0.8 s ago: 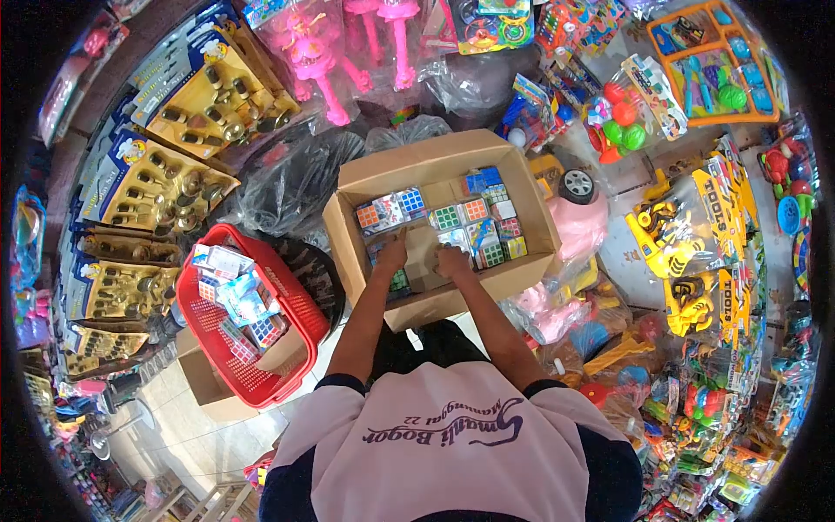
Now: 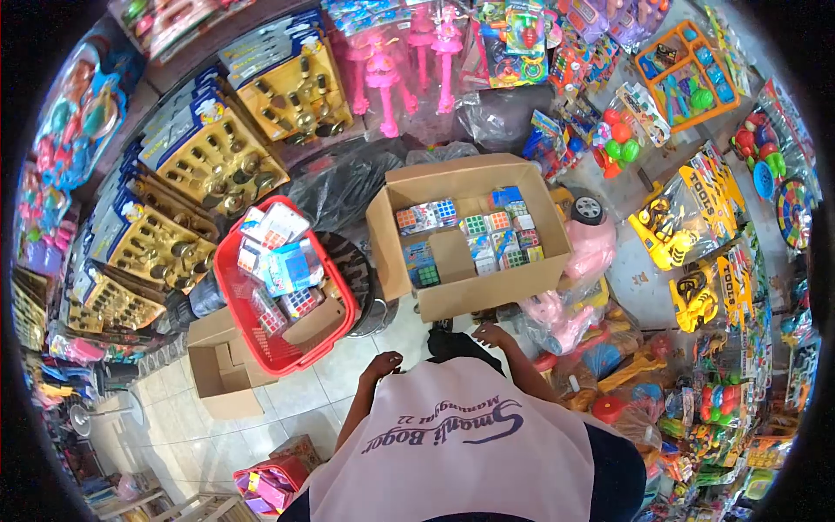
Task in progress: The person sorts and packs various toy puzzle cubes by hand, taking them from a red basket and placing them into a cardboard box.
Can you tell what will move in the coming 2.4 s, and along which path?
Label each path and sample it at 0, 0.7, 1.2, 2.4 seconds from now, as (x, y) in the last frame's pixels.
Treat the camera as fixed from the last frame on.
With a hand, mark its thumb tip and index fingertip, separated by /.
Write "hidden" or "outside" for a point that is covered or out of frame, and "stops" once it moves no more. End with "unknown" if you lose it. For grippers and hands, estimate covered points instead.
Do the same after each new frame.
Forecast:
puzzle cube in blue packaging: (291, 266) (291, 266) (291, 266) (264, 269)
left hand: (402, 361)/(401, 359) (344, 405)/(345, 397) (256, 339)/(260, 332) (241, 289)/(246, 268)
right hand: (470, 335)/(474, 337) (379, 383)/(383, 378) (303, 320)/(303, 322) (256, 290)/(271, 263)

